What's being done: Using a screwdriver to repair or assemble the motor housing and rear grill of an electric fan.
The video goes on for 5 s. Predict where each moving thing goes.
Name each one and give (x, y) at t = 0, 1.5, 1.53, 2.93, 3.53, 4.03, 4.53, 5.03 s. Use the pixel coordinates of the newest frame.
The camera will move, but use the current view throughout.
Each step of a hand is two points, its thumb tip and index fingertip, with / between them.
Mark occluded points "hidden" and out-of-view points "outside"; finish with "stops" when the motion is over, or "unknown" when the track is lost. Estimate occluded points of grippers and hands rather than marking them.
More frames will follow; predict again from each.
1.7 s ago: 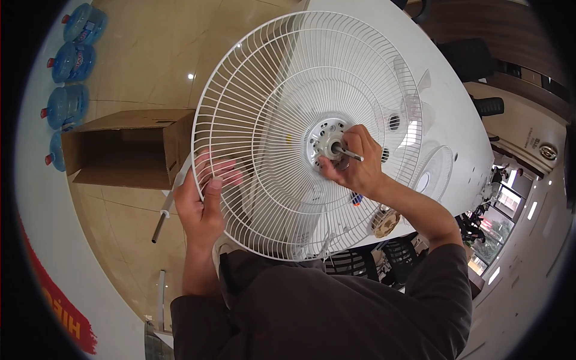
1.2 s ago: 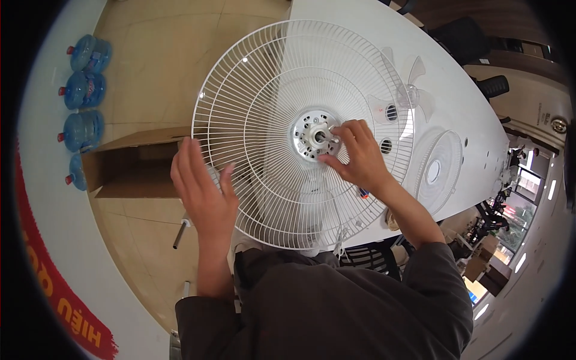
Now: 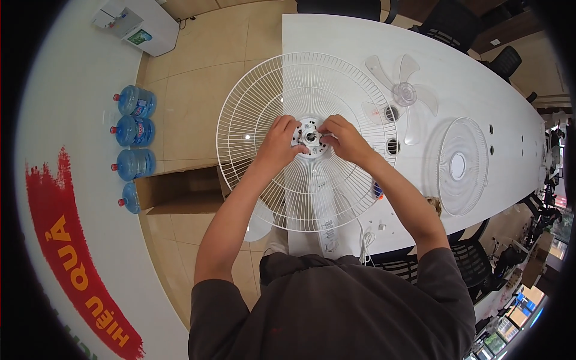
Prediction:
left hand: (306, 151)/(301, 130) (313, 160)/(301, 144) (313, 161)/(301, 144) (320, 158)/(301, 142) stops

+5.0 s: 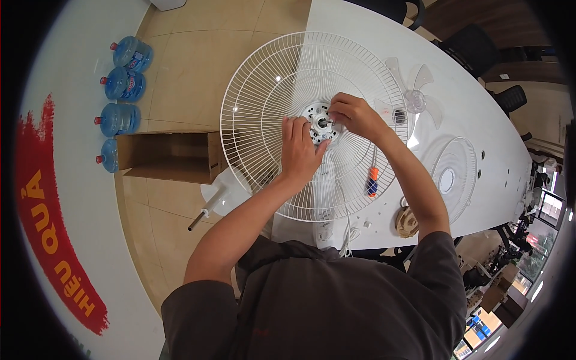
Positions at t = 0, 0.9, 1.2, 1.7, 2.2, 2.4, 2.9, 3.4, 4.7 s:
white wire rear fan grill: (318, 124) (318, 125) (318, 125) (317, 124) (316, 123) (317, 123) (314, 123) (314, 117) (298, 108)
left hand: (327, 143)/(311, 126) (327, 144)/(311, 126) (327, 145)/(311, 126) (325, 143)/(310, 126) (323, 142)/(305, 120) (316, 143)/(300, 119) (305, 140)/(292, 119) (320, 217)/(307, 194) (312, 202)/(302, 182)
right hand: (335, 120)/(333, 113) (337, 122)/(332, 115) (337, 122)/(333, 115) (334, 119)/(331, 114) (337, 116)/(336, 106) (337, 117)/(336, 107) (395, 127)/(408, 117) (394, 130)/(390, 129) (378, 220)/(381, 218)

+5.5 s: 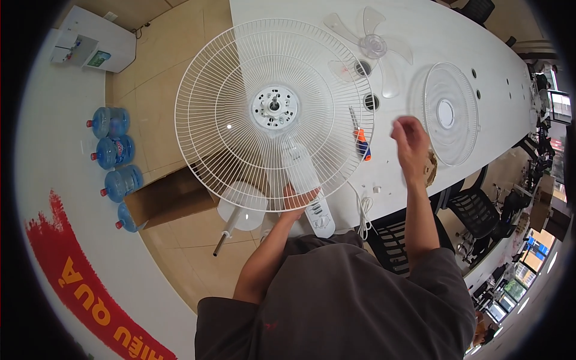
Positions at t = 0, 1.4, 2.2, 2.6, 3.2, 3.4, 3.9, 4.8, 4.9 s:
white wire rear fan grill: (275, 109) (285, 116) (286, 117) (287, 117) stops
small metal screw: (393, 121) (291, 103) stops
right hand: (394, 123)/(395, 123) (297, 103)/(296, 98) (299, 105)/(296, 99) (299, 108)/(293, 106) (301, 104)/(295, 98) (299, 104)/(294, 95) (298, 104)/(298, 101) stops

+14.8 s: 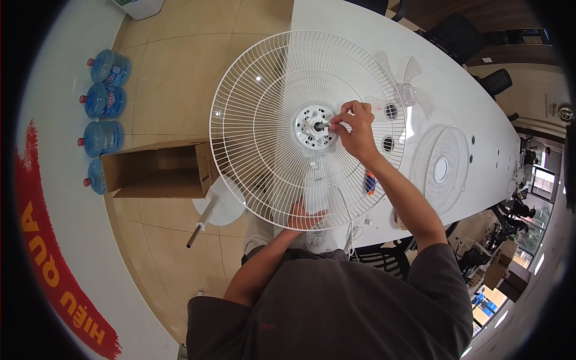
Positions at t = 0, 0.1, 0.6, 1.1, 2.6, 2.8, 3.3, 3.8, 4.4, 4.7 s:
white wire rear fan grill: (313, 128) (313, 127) (314, 127) (312, 127) (301, 119) stops
orange and blue screwdriver: (370, 178) (370, 178) (370, 178) (370, 178) (409, 150) (385, 135) (372, 133) (371, 134) (368, 133) (365, 131)
small metal screw: (329, 124) (329, 124) (328, 123) (332, 122) (340, 132) (340, 129) (335, 128) stops
right hand: (331, 128)/(333, 122) (332, 128)/(333, 121) (328, 130)/(332, 121) (338, 125)/(337, 119) (399, 142)/(411, 125) (375, 129)/(382, 114) (364, 125)/(371, 111) (363, 125)/(371, 111) (359, 128)/(367, 112) (350, 127)/(368, 108)

